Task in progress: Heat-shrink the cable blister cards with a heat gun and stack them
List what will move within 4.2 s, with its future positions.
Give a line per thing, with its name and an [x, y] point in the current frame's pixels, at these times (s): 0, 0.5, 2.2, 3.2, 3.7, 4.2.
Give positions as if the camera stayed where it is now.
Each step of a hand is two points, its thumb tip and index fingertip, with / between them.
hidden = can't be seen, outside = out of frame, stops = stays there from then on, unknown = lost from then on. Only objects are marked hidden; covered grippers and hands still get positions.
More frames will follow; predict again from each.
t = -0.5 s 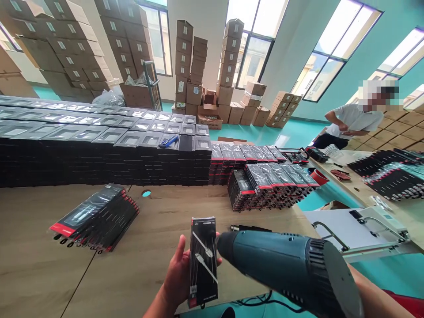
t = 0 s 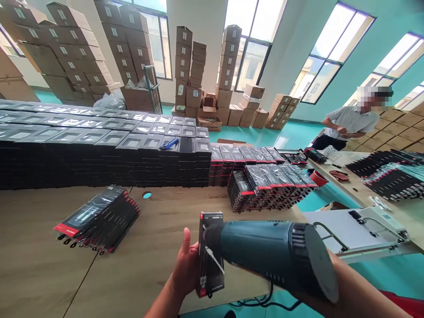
dark teal heat gun: [272, 252] [271, 236] hidden hidden [263, 209] [263, 203]
black and red cable card: [211, 256] [211, 256] [204, 236] [197, 235] [204, 244] [202, 240]
left hand: [191, 229]/[220, 239] [191, 228]/[218, 241] [178, 219]/[211, 213] [187, 226]/[199, 214] [198, 240]/[201, 233] [196, 240]/[200, 231]
right hand: [284, 282]/[269, 269] [284, 260]/[268, 241] unknown

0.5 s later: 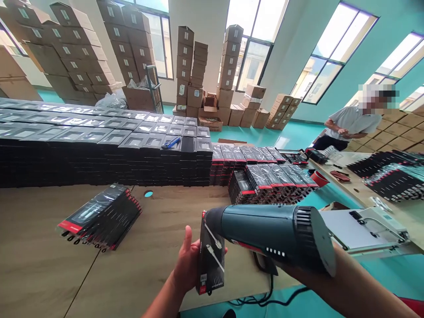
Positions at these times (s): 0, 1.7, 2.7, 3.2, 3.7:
dark teal heat gun: [272, 234] hidden hidden [263, 207] [264, 201]
black and red cable card: [212, 254] [205, 234] [198, 233] [205, 242] [203, 238]
left hand: [192, 226]/[219, 239] [180, 217]/[212, 212] [189, 224]/[200, 212] [199, 238]/[203, 231] [197, 238]/[201, 229]

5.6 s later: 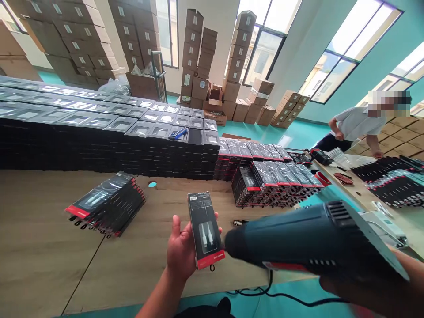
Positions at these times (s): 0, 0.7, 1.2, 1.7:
dark teal heat gun: [305, 243] hidden hidden [287, 228]
black and red cable card: [205, 230] [206, 229] [204, 228] [211, 244]
left hand: [178, 214]/[207, 210] [184, 213]/[213, 211] [180, 212]/[210, 208] [190, 219]/[219, 220]

